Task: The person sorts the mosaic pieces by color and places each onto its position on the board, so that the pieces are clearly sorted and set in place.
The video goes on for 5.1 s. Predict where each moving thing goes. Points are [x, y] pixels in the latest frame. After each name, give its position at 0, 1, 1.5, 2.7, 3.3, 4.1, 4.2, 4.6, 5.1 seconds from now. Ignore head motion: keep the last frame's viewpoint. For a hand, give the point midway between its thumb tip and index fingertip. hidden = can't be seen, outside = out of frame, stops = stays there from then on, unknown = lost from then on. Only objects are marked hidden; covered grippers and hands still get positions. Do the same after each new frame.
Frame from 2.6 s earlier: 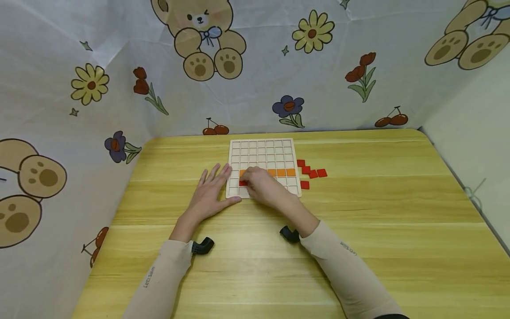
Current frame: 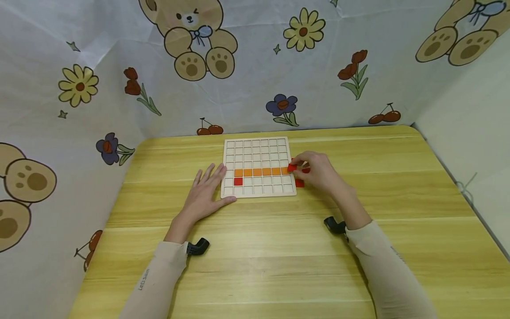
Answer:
red square mosaic tile: [292, 168] [250, 179] stops
red square mosaic tile: [300, 183] [300, 183] [300, 183] hidden [299, 183] [300, 181] [297, 180] [276, 176] [259, 175]
right hand: [296, 170] [254, 180] [250, 185] [278, 183] [306, 183] [304, 183] [302, 181] [281, 178] [263, 177]

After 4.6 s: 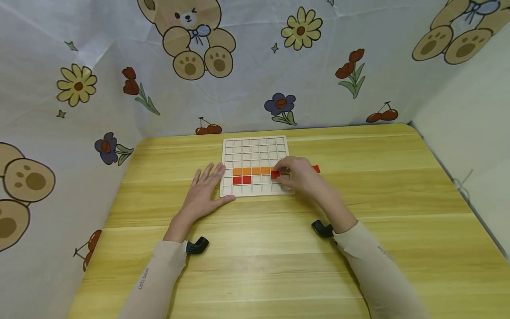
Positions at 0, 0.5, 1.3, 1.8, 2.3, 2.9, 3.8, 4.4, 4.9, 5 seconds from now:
red square mosaic tile: [275, 175] [258, 174] [256, 179] stops
red square mosaic tile: [306, 170] [306, 170] [306, 170] [306, 170] [306, 170] [306, 170] [306, 171] [290, 170] [266, 176] [266, 177]
right hand: [279, 176] [262, 176] [260, 182] [261, 181] [275, 177] [309, 170] [309, 172] [293, 172] [268, 177] [268, 178]

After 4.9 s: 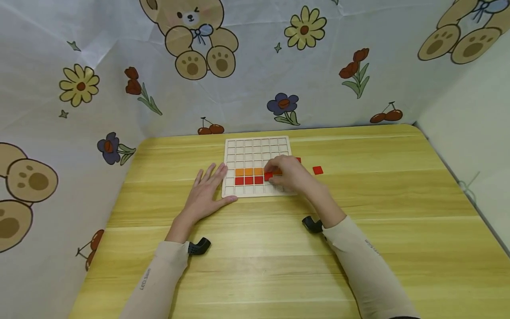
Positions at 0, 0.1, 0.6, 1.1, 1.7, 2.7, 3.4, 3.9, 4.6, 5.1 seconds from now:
red square mosaic tile: [298, 159] [298, 159] [298, 159] [298, 159] [297, 161] [297, 164] [280, 176] stops
right hand: [270, 177] [270, 178] [271, 181] [273, 178] [301, 159] [301, 165] [283, 177] [281, 182] [310, 172] [323, 171]

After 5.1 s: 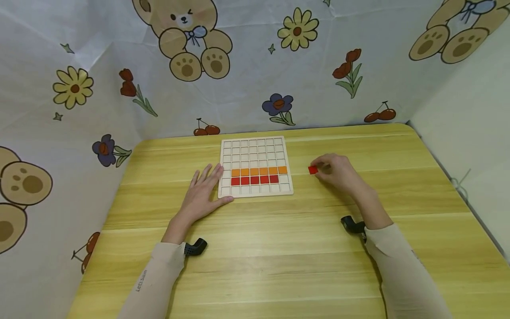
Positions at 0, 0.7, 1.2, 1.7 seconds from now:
red square mosaic tile: [313, 169] [301, 171] [284, 178] [283, 178]
right hand: [318, 170] [307, 172] [289, 179] [287, 182]

